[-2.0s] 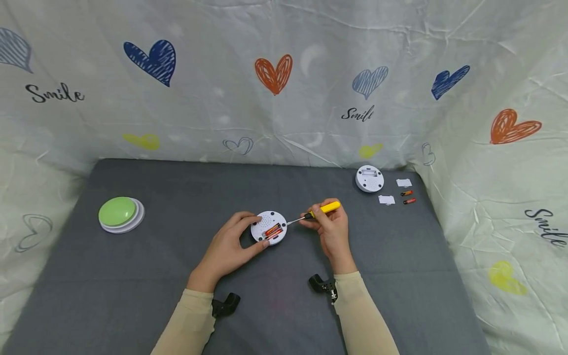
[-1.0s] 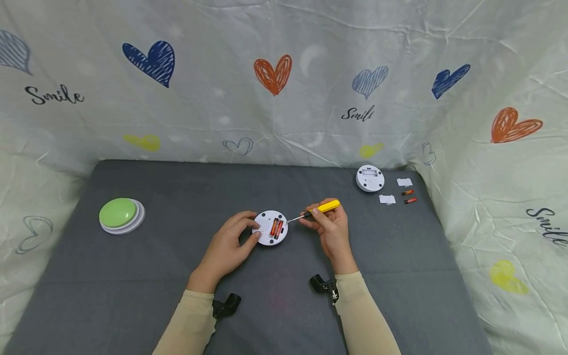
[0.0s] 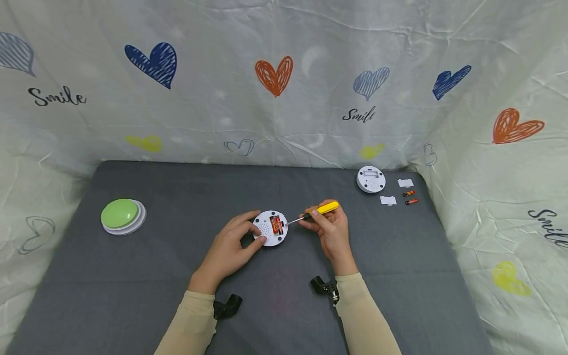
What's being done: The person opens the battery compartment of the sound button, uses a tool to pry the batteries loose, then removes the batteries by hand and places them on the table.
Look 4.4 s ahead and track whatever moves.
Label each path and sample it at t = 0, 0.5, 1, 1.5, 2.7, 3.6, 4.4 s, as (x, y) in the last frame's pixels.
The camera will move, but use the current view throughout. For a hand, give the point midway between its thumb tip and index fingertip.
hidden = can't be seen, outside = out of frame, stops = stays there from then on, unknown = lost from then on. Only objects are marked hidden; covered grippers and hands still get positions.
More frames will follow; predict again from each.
right hand: (297, 207) (296, 207) (295, 208) (294, 208) (291, 210) (282, 213) (293, 210)

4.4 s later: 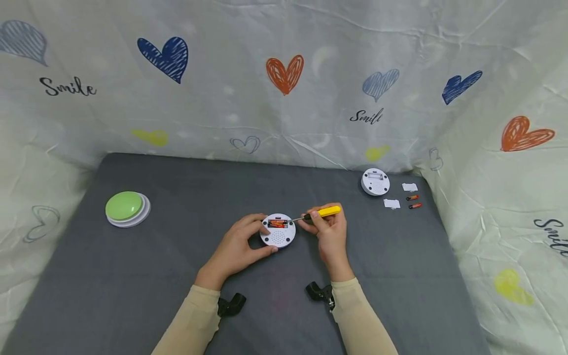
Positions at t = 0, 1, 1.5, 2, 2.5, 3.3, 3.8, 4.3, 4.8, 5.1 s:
yellow-handled screwdriver: (316, 214) (319, 213) (327, 207) (343, 204) (357, 202) (363, 207) (359, 217) (360, 225) (357, 228) (357, 228)
right hand: (297, 209) (302, 206) (309, 202) (321, 197) (334, 193) (344, 195) (337, 205) (337, 210) (334, 215) (334, 215)

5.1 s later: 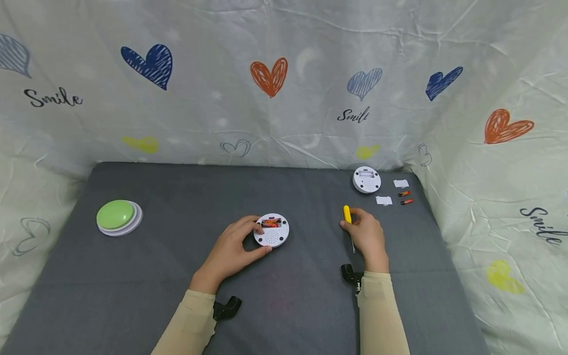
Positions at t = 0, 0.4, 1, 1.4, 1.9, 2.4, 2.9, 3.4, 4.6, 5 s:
orange and black battery: (272, 222) (272, 222) (272, 222) (272, 222) (272, 222) (273, 222) (273, 223) (274, 223) (288, 217) (299, 214)
right hand: (327, 215) (327, 215) (302, 205) (274, 211) (264, 218) (262, 219) (262, 219) (262, 219) (275, 208) (281, 204)

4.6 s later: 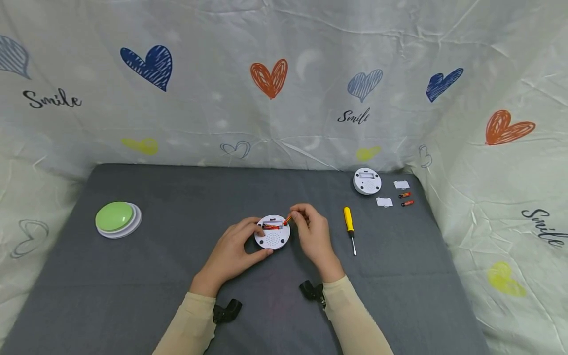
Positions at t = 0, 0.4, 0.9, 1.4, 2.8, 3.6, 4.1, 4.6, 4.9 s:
orange and black battery: (288, 219) (299, 215) (306, 207) (341, 201) (391, 212) (386, 213) stops
right hand: (275, 209) (281, 205) (283, 205) (317, 197) (366, 210) (363, 210) (367, 208) (372, 199) (352, 190)

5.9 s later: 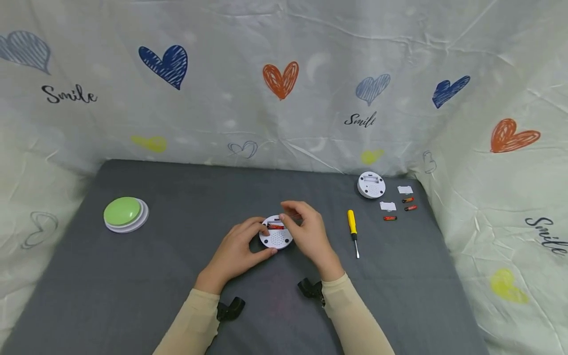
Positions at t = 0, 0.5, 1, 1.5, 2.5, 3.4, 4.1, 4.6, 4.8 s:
orange and black battery: (276, 228) (275, 228) hidden hidden (283, 211) (330, 200) (375, 214) (391, 226) (394, 228)
right hand: (264, 209) (256, 218) (253, 224) (254, 225) (264, 211) (308, 198) (353, 209) (370, 221) (372, 225)

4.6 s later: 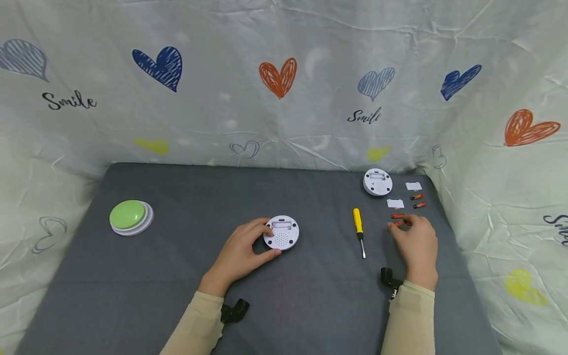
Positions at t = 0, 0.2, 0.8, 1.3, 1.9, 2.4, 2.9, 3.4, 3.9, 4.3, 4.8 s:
round white sound button: (281, 233) (281, 233) (281, 233) (282, 233) (281, 233) (281, 234) (282, 235) (289, 232) (308, 219) (323, 206) (329, 191)
right hand: (376, 220) (379, 223) (376, 222) (376, 222) (378, 220) (323, 204) (268, 233) (274, 230) (294, 218) (308, 206) (317, 190)

